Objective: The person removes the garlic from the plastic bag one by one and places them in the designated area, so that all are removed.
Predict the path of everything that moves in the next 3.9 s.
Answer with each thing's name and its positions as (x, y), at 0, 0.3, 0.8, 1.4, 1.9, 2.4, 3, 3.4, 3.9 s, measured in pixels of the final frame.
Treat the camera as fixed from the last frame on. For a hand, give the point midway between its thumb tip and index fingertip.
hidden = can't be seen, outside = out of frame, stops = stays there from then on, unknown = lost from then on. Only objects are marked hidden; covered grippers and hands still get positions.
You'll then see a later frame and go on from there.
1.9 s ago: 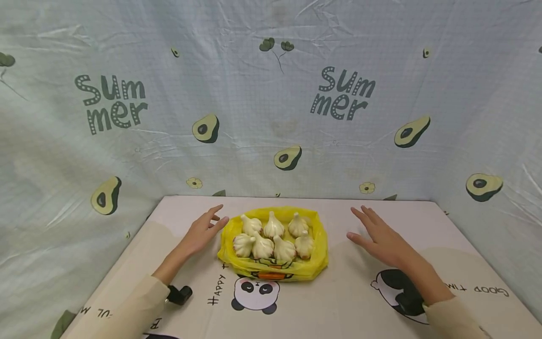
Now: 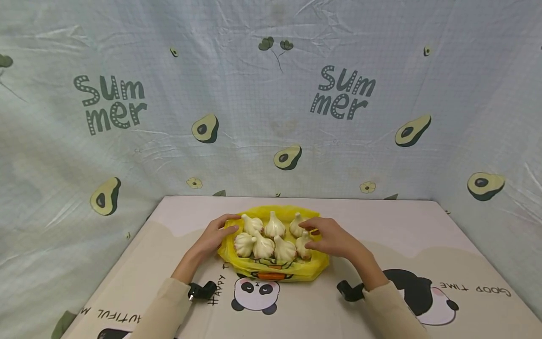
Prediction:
white garlic bulb: (303, 246) (303, 246) (304, 246) (303, 241) (303, 231) (305, 230) (310, 226) (313, 225) (320, 221)
right hand: (299, 236) (297, 236) (299, 237) (298, 231) (297, 223) (299, 223) (303, 219) (307, 217) (313, 213)

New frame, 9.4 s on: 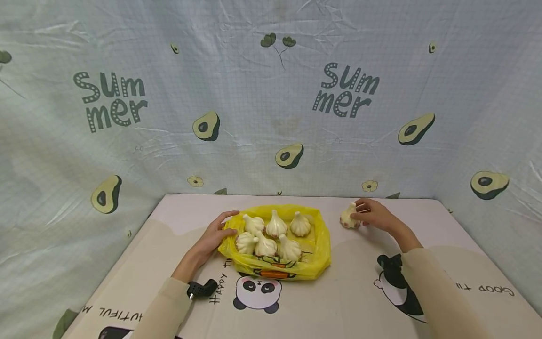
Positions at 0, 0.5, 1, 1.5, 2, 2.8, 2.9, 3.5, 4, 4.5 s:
right hand: (348, 210) (350, 203) (341, 196) (317, 197) (298, 207) (293, 217) (293, 219) (287, 224) (285, 228) (286, 230)

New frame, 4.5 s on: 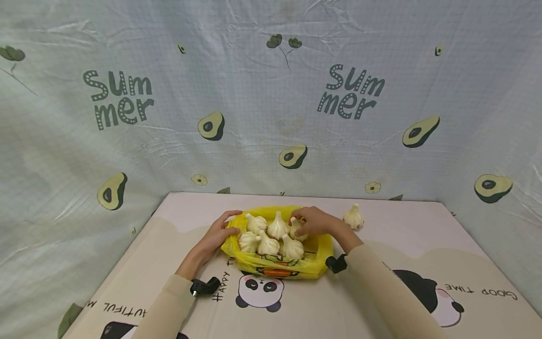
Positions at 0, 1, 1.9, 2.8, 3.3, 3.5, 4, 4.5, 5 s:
white garlic bulb: (298, 229) (303, 224) (315, 219) (337, 219) (344, 218) (348, 218) (357, 218) (366, 215) (376, 211)
right hand: (289, 230) (293, 224) (306, 219) (328, 216) (336, 215) (340, 215) (350, 213) (359, 211) (370, 208)

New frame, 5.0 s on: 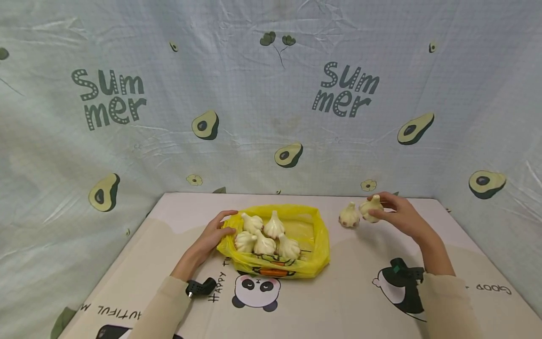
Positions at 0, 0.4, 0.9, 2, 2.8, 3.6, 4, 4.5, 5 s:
white garlic bulb: (372, 209) (376, 209) (380, 212) (378, 217) (376, 219) stops
right hand: (365, 206) (371, 204) (374, 207) (373, 214) (373, 218) (373, 218) (374, 217) (376, 212) (377, 205)

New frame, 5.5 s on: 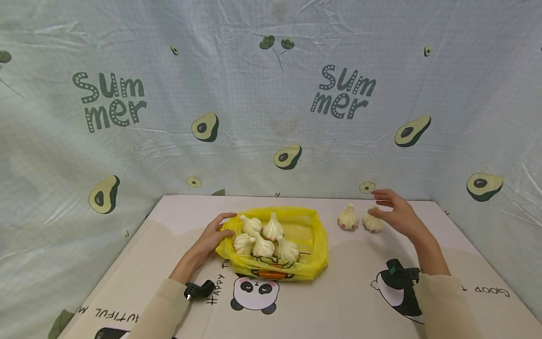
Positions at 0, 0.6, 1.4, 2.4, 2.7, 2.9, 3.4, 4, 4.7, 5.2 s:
white garlic bulb: (286, 250) (286, 250) (286, 250) (286, 250) (286, 250) (286, 250) (287, 250) (287, 247) (288, 240) (292, 236)
right hand: (365, 201) (350, 201) (318, 210) (282, 230) (279, 238) (279, 242) (279, 248) (278, 245) (280, 238) (285, 237)

